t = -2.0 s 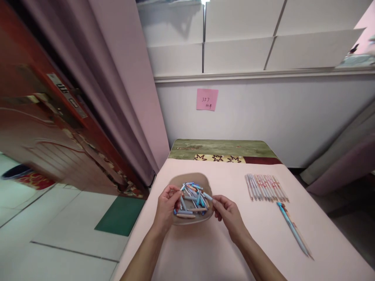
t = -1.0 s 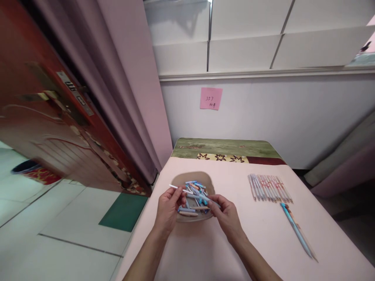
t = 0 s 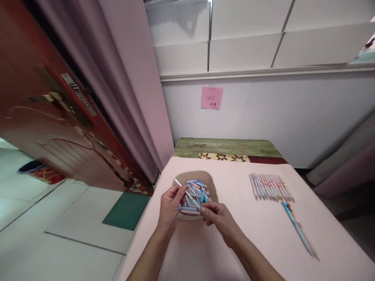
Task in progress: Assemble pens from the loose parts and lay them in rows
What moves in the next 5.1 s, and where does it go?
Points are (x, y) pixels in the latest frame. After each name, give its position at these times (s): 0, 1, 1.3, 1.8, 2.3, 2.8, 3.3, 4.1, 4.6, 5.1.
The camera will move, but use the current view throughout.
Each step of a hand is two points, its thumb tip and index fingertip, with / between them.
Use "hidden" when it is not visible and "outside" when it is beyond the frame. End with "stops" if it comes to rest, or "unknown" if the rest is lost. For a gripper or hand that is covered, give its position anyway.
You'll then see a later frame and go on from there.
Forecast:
light blue pen barrel: (195, 201) (162, 198) (156, 199) (173, 202) (161, 201) (172, 199) (176, 198) (163, 197) (162, 197) (167, 196)
white pen refill: (182, 187) (156, 187) (154, 194) (167, 191) (155, 192) (168, 192) (172, 191) hidden hidden hidden
left hand: (188, 187)/(188, 195) (160, 190)/(166, 189) (166, 194)/(166, 193) (171, 196)/(175, 190) (161, 195)/(163, 193) (179, 193)/(181, 192) (185, 192)/(185, 191) (173, 192)/(174, 191) (172, 192)/(173, 192) (177, 190)/(177, 191)
right hand: (201, 208)/(199, 212) (202, 189)/(200, 191) (184, 193)/(188, 192) (195, 188)/(195, 190) (182, 204)/(183, 203) (189, 192)/(189, 193) (204, 183)/(205, 186) (196, 187)/(195, 190) (187, 198)/(188, 195) (192, 203)/(194, 197)

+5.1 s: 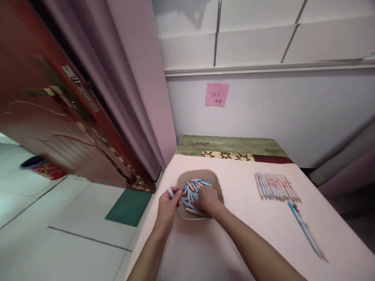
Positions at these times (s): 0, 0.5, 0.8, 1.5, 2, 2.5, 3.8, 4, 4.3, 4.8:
light blue pen barrel: (173, 195) (183, 195) (171, 194) (162, 196) (166, 195) (170, 196) (181, 197) (183, 195) (187, 195) (193, 199)
blue upper pen barrel: hidden (197, 193) (181, 186) (169, 188) (173, 188) (178, 190) (186, 191) (189, 188) (193, 188) (199, 191)
left hand: (183, 189)/(183, 190) (196, 191)/(193, 193) (185, 187)/(183, 187) (173, 188)/(171, 189) (177, 187)/(176, 188) (181, 189)/(179, 187) (190, 189)/(187, 188) (193, 187)/(190, 186) (195, 187)/(194, 187) (200, 189)/(198, 189)
right hand: (197, 201)/(199, 195) (197, 195)/(198, 196) (193, 187)/(190, 187) (198, 213)/(197, 210) (196, 204)/(193, 204) unknown

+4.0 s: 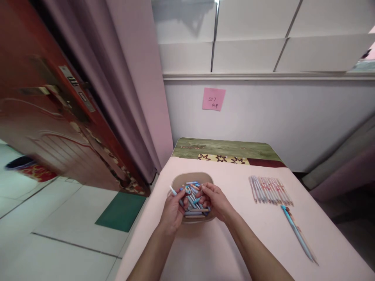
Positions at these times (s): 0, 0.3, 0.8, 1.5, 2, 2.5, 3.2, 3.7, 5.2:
light blue pen barrel: (178, 197) (181, 198) (187, 202) (188, 203) (191, 204) (192, 205) (200, 203) (218, 206) (217, 205)
blue upper pen barrel: (184, 190) (188, 191) (194, 194) (195, 194) (199, 196) (198, 197) (195, 194) (203, 193) (202, 191)
left hand: (187, 189)/(185, 189) (190, 190)/(188, 190) (195, 192)/(193, 191) (195, 192)/(193, 192) (200, 194)/(196, 195) (199, 194)/(199, 194) (197, 188)/(199, 188) (195, 189)/(196, 187) (208, 193)/(207, 191)
right hand: (201, 186)/(201, 190) (200, 192)/(201, 191) (201, 196)/(200, 198) (207, 195)/(203, 191) (206, 201)/(204, 199) (207, 197)/(211, 198) (202, 206)/(200, 203) (220, 210)/(219, 208) (218, 209)/(219, 209)

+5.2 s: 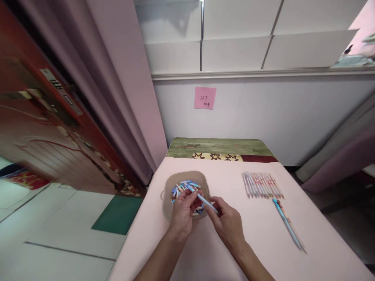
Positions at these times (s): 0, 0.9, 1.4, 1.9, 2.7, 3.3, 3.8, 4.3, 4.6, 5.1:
light blue pen barrel: (207, 203) (201, 205) (211, 205) (213, 205) (208, 204) (240, 229) (275, 245) (306, 228) (300, 223) (278, 220)
blue upper pen barrel: (192, 190) (196, 195) (211, 192) (210, 193) (201, 196) (216, 207) (237, 210) (278, 207) (276, 205) (273, 206)
small blue pen topper: hidden hidden hidden hidden (195, 188) (211, 199) (231, 200) (272, 199) stops
left hand: (198, 192)/(197, 189) (203, 199)/(200, 196) (174, 187)/(177, 188) (182, 192)/(183, 194) (195, 184)/(199, 188) (215, 196)/(213, 201) (227, 200)/(229, 204) (232, 225)/(230, 228) (228, 223)/(226, 225) (182, 203)/(182, 201)
right hand: (208, 207)/(210, 207) (204, 211)/(204, 217) (213, 207)/(211, 211) (213, 208)/(211, 211) (211, 212)/(209, 213) (223, 224)/(222, 225) (251, 235)/(248, 234) (291, 227)/(287, 224) (287, 223)/(285, 223) (268, 213)/(269, 213)

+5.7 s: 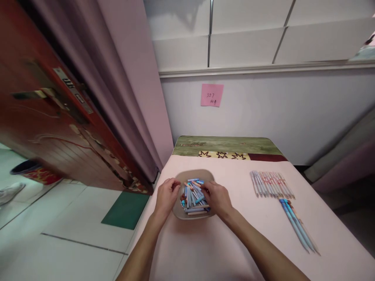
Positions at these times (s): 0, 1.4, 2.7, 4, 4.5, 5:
light blue pen barrel: hidden (211, 185) (212, 183) (188, 198) (197, 202) (198, 202)
white pen refill: hidden hidden hidden (204, 176) (207, 174) (200, 185)
left hand: (178, 185)/(181, 186) (185, 190)/(190, 191) (193, 194)/(194, 194) (190, 194)/(190, 190) (200, 198)/(200, 193) (201, 198)/(201, 193)
right hand: (204, 190)/(202, 190) (212, 181)/(207, 186) (212, 187)/(209, 186) (205, 181)/(205, 183) (204, 178)/(206, 181) (202, 187)/(201, 187)

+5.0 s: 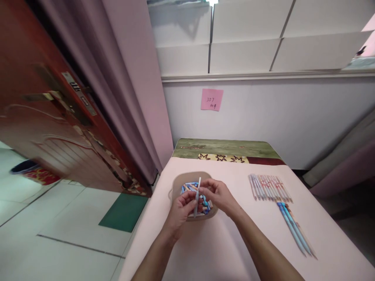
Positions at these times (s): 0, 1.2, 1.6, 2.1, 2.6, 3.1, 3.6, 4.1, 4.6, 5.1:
light blue pen barrel: (196, 204) (161, 203) (165, 202) (173, 204) (166, 199) (177, 193) (180, 199) (180, 197) (170, 192) (172, 192)
white pen refill: (199, 187) hidden (163, 192) (168, 192) (167, 191) (175, 186) (176, 189) (176, 187) (165, 183) (169, 184)
left hand: (199, 200)/(200, 195) (161, 191)/(168, 192) (159, 190)/(170, 190) (174, 195)/(175, 189) (177, 195)/(175, 194) (182, 193)/(183, 188) (182, 194)/(183, 190) (180, 191)/(183, 188) (170, 185)/(173, 181) (178, 191)/(179, 185)
right hand: (201, 189)/(200, 189) (190, 199)/(187, 199) (195, 196)/(192, 197) (208, 189)/(206, 192) (216, 190)/(217, 184) (214, 182)/(213, 179) (210, 186)/(206, 186) (209, 186)/(206, 187) (201, 202)/(198, 201) (200, 193)/(199, 194)

